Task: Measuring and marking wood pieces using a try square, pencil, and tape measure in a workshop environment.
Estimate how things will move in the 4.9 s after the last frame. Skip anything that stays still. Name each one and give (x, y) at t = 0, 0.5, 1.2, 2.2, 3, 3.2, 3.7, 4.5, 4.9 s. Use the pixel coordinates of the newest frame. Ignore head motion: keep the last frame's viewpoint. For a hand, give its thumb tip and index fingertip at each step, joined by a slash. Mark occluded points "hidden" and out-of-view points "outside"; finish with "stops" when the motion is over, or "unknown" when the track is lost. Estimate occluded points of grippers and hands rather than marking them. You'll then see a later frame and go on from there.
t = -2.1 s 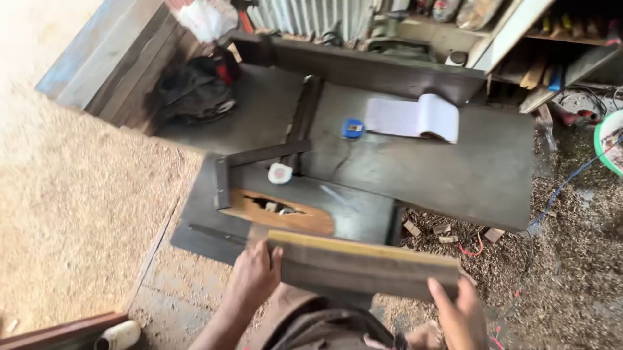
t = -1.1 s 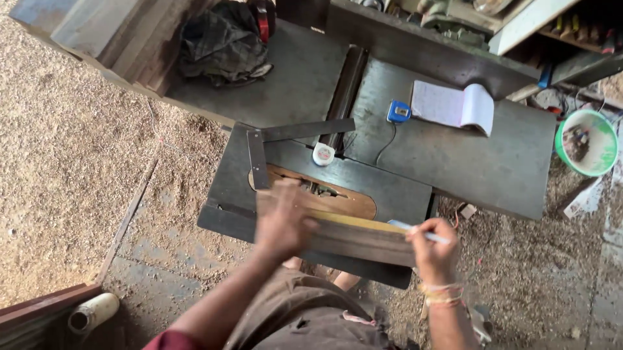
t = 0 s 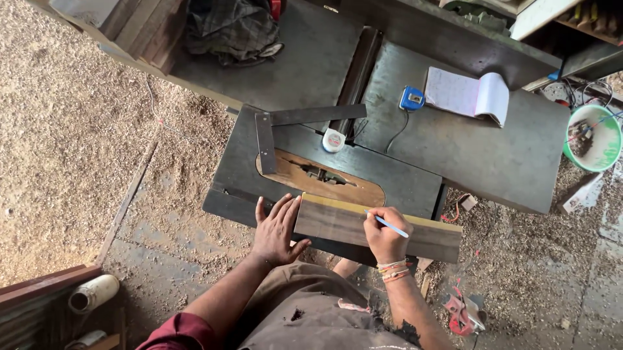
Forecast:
wood piece with yellow edge: (378, 227) (378, 227) (378, 227) (378, 227) (378, 227) (378, 227) (378, 227) (376, 228) (373, 202)
light blue pen: (389, 226) (392, 230) (394, 234) (407, 232) (407, 235) (407, 236) (408, 233) (456, 259) (462, 214)
left hand: (312, 239)/(296, 196) (311, 239)/(294, 197) (308, 240)/(294, 197) (306, 243)/(295, 189) (305, 237)/(300, 190) (304, 238)/(300, 189) (304, 239)/(300, 191) (305, 241)/(297, 189) (313, 188)/(294, 186)
right hand: (373, 213)/(373, 212) (378, 216)/(377, 215) (380, 222)/(380, 220) (385, 214)/(389, 215) (386, 219)/(388, 218) (388, 221)/(390, 219) (389, 220)/(392, 219) (450, 244)/(460, 243) (450, 201)/(459, 203)

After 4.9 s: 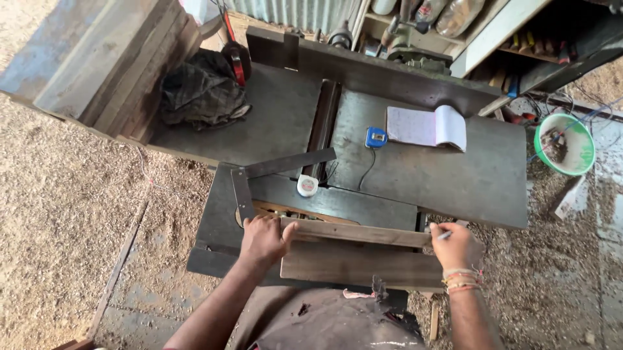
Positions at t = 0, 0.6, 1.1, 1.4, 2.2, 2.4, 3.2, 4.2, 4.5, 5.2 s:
wood piece with yellow edge: (355, 232) (368, 217) (368, 217) (368, 217) (368, 217) (368, 217) (366, 231) (359, 222) (371, 224) (355, 231)
brown and tan wood piece: (358, 264) (371, 251) (368, 249) (364, 249) (367, 246) (361, 249) (366, 244) (366, 244) (366, 244) (357, 246)
light blue pen: (443, 235) (456, 268) (449, 265) (461, 261) (470, 274) (454, 254) (450, 253) (439, 217) (459, 227) (442, 260)
left hand: (297, 225)/(280, 225) (281, 239)/(280, 237) (291, 242)/(286, 236) (281, 233)/(279, 235) (284, 239)/(281, 222) (359, 268)/(355, 216) (364, 260)/(366, 215) (375, 258)/(373, 211) (355, 247)/(372, 211) (358, 262)/(349, 223)
right hand: (433, 223)/(442, 224) (441, 257)/(442, 260) (433, 254)/(440, 253) (443, 247)/(440, 268) (459, 253)/(453, 251) (441, 241)/(446, 234) (446, 234)/(435, 228) (428, 212)/(430, 225) (446, 209)/(441, 225) (436, 243)/(426, 224)

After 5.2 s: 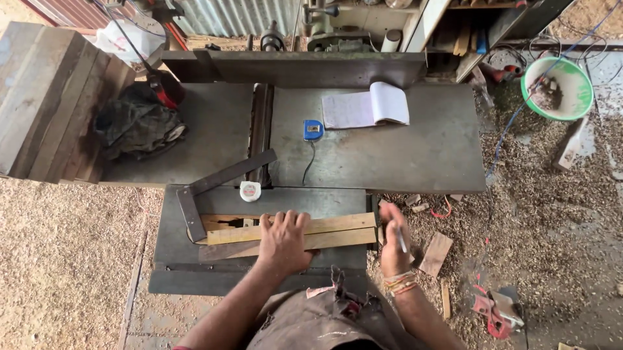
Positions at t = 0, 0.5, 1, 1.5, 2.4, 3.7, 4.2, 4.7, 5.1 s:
wood piece with yellow edge: (304, 227) (304, 228) (307, 228) (304, 224) (313, 225) (298, 231) (301, 227) (282, 238) (283, 237)
brown and tan wood piece: (307, 241) (306, 243) (308, 242) (306, 238) (314, 238) (299, 247) (301, 241) (281, 254) (295, 248)
light blue pen: (401, 239) (397, 245) (407, 245) (397, 250) (415, 219) (358, 237) (359, 234) (298, 257) (315, 243)
metal try square: (214, 179) (214, 179) (214, 179) (214, 179) (214, 179) (204, 173) (158, 202) (224, 235) (219, 234)
left hand: (316, 257)/(302, 220) (316, 255)/(300, 221) (318, 252)/(299, 220) (317, 251)/(301, 217) (324, 248)/(308, 217) (204, 198)/(177, 203) (174, 237)/(169, 247) (238, 276)/(235, 262) (248, 278)/(237, 271)
right hand: (388, 223)/(384, 205) (386, 233)/(378, 212) (399, 232)/(396, 209) (386, 232)/(380, 213) (392, 216)/(391, 213) (343, 257)/(342, 217) (346, 261)/(344, 214) (279, 278)/(276, 234) (302, 271)/(298, 215)

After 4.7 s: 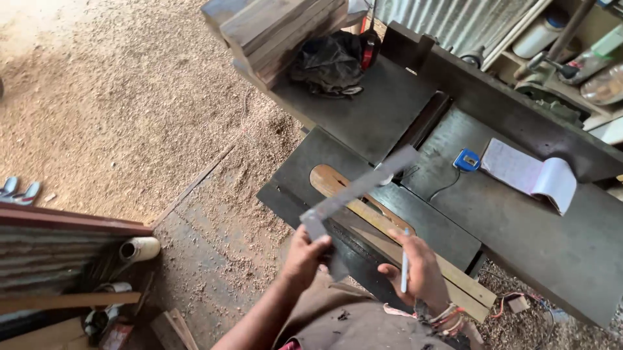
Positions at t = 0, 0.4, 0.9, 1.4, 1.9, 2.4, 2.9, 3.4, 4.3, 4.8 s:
wood piece with yellow edge: (399, 237) (396, 236) (396, 231) (394, 232) (402, 244) (402, 244) (397, 238) (405, 233) (431, 220) (437, 234)
brown and tan wood piece: (389, 249) (389, 250) (390, 247) (390, 249) (391, 258) (425, 231) (407, 226) (412, 220) (443, 210) (450, 225)
light blue pen: (405, 262) (413, 258) (427, 252) (426, 252) (393, 279) (435, 245) (428, 240) (423, 239) (465, 268) outside
metal try square: (341, 198) (336, 194) (300, 192) (299, 192) (297, 190) (274, 177) (269, 179) (285, 171) (433, 244) outside
left hand: (327, 237)/(324, 223) (332, 245)/(322, 232) (297, 236)/(292, 223) (294, 235)/(289, 223) (293, 232)/(288, 219) (272, 223)/(266, 214) (271, 223)/(264, 214) (282, 214)/(275, 204) (400, 242)/(408, 222) (422, 239)/(446, 218)
right hand: (376, 267)/(394, 230) (385, 272)/(412, 225) (405, 247)/(411, 234) (405, 247)/(415, 232) (387, 268)/(395, 254) (435, 246)/(429, 222) (409, 242)/(419, 223) (407, 253)/(419, 217) (433, 271)/(479, 237) outside

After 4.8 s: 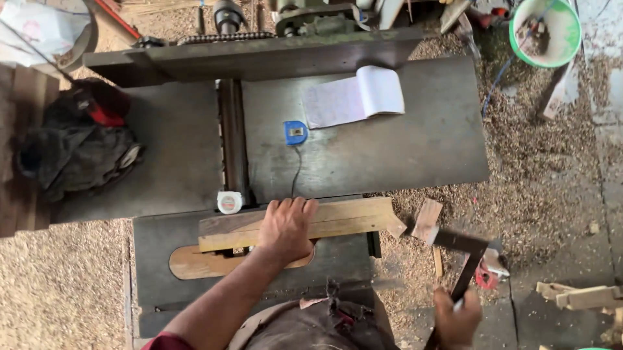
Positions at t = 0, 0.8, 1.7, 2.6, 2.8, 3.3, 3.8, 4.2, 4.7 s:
wood piece with yellow edge: (311, 229) (312, 229) (310, 230) (309, 231) (308, 231) (295, 230) stops
brown and tan wood piece: (313, 215) (312, 212) (311, 213) (310, 215) (310, 213) (292, 215) stops
light blue pen: (458, 304) (418, 267) (423, 269) (422, 270) (427, 267) (366, 255) (365, 257) (374, 258) (415, 254)
metal try square: (469, 270) (424, 241) (429, 243) (427, 243) (431, 240) (363, 226) (349, 231) stops
left hand: (306, 239)/(311, 204) (314, 241)/(302, 211) (316, 238)/(300, 211) (315, 241)/(299, 211) (314, 239)/(299, 211) (339, 246)/(340, 176) (331, 244)/(334, 180) (330, 240)/(335, 181) (328, 238)/(334, 183)
right hand: (435, 290)/(444, 292) (412, 261)/(422, 259) (413, 263)/(425, 262) (414, 264)/(423, 260) (415, 260)/(425, 259) (352, 249)/(369, 240) (341, 256)/(359, 239) (360, 250)/(368, 242) (412, 242)/(402, 231)

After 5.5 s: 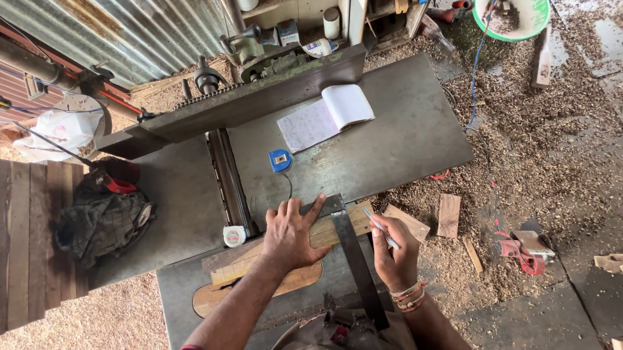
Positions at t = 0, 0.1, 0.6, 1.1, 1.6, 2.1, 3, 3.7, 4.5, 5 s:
light blue pen: (384, 230) (381, 229) (367, 231) (381, 222) (379, 235) (394, 242) (286, 285) (318, 179) hidden hidden
metal try square: (349, 241) (349, 241) (348, 242) (344, 242) (343, 242) (344, 240) (232, 273) (256, 232) (280, 256) (283, 255)
left hand: (328, 251)/(321, 196) (328, 251)/(321, 197) (327, 251)/(320, 196) (320, 224)/(314, 197) (317, 218)/(317, 198) (317, 217)/(317, 198) (287, 299)/(281, 284) (305, 255)/(285, 235) (308, 227)/(267, 202) (307, 221)/(268, 205)
right hand: (376, 226)/(375, 216) (374, 225)/(372, 213) (359, 227)/(356, 218) (373, 224)/(370, 209) (367, 225)/(365, 210) (378, 242)/(374, 231) (296, 313)/(266, 290) (306, 185)/(301, 182) (313, 199)/(301, 196) (310, 199)/(304, 195)

